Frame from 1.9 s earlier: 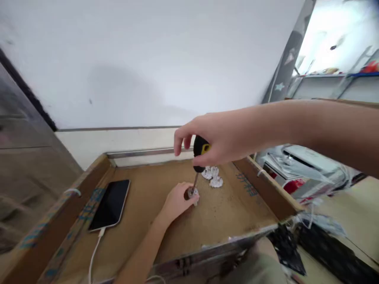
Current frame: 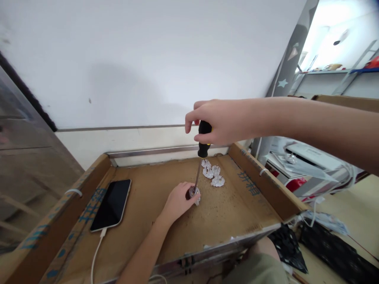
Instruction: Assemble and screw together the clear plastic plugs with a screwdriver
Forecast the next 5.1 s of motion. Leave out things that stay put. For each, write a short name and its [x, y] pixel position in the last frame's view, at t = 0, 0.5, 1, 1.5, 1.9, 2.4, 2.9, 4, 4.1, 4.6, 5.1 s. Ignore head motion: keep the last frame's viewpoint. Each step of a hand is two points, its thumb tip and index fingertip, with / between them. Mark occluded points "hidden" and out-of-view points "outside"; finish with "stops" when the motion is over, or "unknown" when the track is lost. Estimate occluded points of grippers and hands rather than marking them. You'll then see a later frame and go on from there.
right hand: [198, 140]/[190, 132] [202, 146]/[189, 133] [197, 139]/[190, 134] [194, 142]/[202, 140] [202, 142]/[194, 137] [201, 136]/[200, 135] [194, 139]/[187, 138] [201, 141]/[190, 134] [201, 142]/[188, 135] [201, 144]/[181, 139] [202, 143]/[182, 138]

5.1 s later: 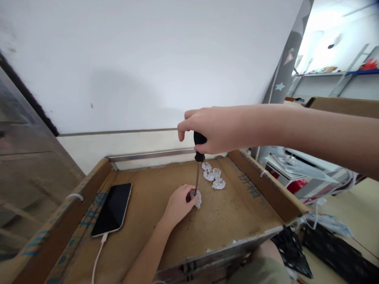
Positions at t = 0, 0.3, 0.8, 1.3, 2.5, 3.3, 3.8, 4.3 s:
black and yellow screwdriver: [200, 156] [201, 157] [204, 156] [199, 159] [199, 156] [194, 162] [193, 163] [197, 163]
right hand: [203, 146]/[183, 141] [201, 147]/[184, 139] [201, 141]/[191, 139] [198, 147]/[179, 143] [199, 147]/[183, 143] [185, 153]/[185, 147] [191, 157]/[179, 154] [201, 161]/[178, 149]

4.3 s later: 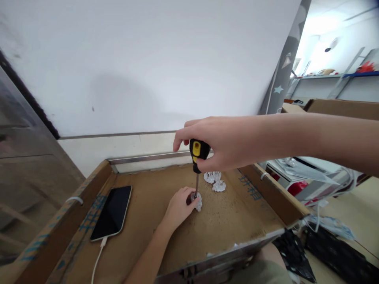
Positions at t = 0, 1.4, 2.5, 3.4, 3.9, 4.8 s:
black and yellow screwdriver: [198, 166] [209, 163] [211, 160] [217, 145] [232, 202] [226, 204]
white plastic plug base: [198, 202] [198, 202] [198, 202] [197, 202] [197, 202] [188, 188]
clear plastic plug cover: [197, 199] [197, 199] [197, 199] [196, 199] [196, 199] [189, 188]
left hand: [198, 198]/[198, 194] [198, 200]/[199, 194] [198, 199]/[198, 194] [187, 189]/[187, 186] [186, 190]/[185, 187] [179, 192]/[184, 186]
right hand: [202, 164]/[179, 152] [192, 150]/[202, 140] [217, 155]/[209, 155] [223, 138]/[215, 132] [247, 217]/[239, 210] [185, 189]/[185, 181]

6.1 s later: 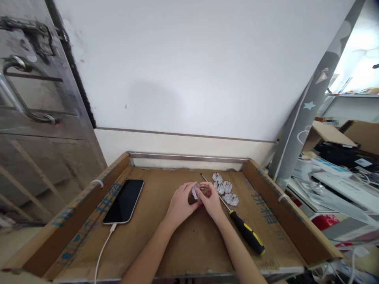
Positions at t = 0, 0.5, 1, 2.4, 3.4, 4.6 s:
white plastic plug base: [195, 193] [199, 199] [198, 203] stops
left hand: [199, 201]/[198, 184] [205, 212]/[202, 191] [194, 195]/[196, 189] [195, 193]/[196, 194] [195, 193]/[195, 195] [196, 194]/[197, 192]
right hand: [197, 189]/[200, 185] [205, 184]/[209, 181] [200, 189]/[201, 185] [197, 190]/[196, 188] stops

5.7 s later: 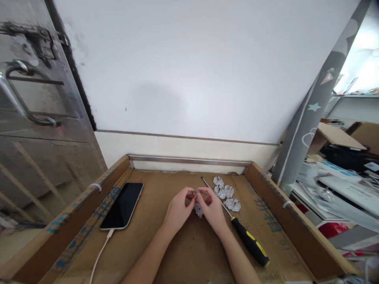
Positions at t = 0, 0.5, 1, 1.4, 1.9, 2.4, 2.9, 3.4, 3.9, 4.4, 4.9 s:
right hand: [199, 194]/[198, 190] [199, 194]/[197, 191] [199, 191]/[197, 189] [200, 190]/[195, 187] [201, 190]/[198, 186] [201, 191]/[201, 185] [205, 189]/[205, 183] [199, 192]/[198, 188] [204, 188]/[203, 186] [203, 191]/[200, 190] [196, 199]/[195, 195]

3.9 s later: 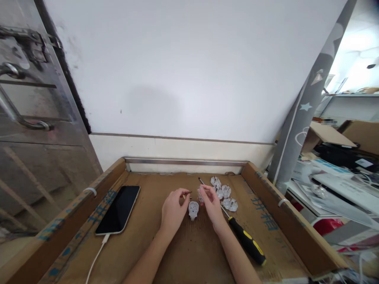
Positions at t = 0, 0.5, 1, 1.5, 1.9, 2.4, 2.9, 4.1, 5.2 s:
clear plastic plug cover: [201, 195] [200, 197] [193, 202] [193, 202] [193, 201] [195, 201] [194, 202] [194, 201] [202, 197]
left hand: [187, 196]/[189, 194] [187, 197]/[190, 195] [186, 198]/[189, 197] [187, 199]/[190, 200] [189, 200]/[192, 199] [192, 199]/[193, 200] [197, 207]/[198, 200] [196, 204]/[197, 195] [187, 203]/[189, 202]
right hand: [201, 190]/[200, 188] [200, 193]/[197, 192] [193, 201]/[192, 198] [194, 200]/[191, 199] [196, 199]/[192, 198] [198, 196]/[195, 195] [200, 194]/[198, 193] [199, 194]/[198, 188] [206, 188]/[205, 189]

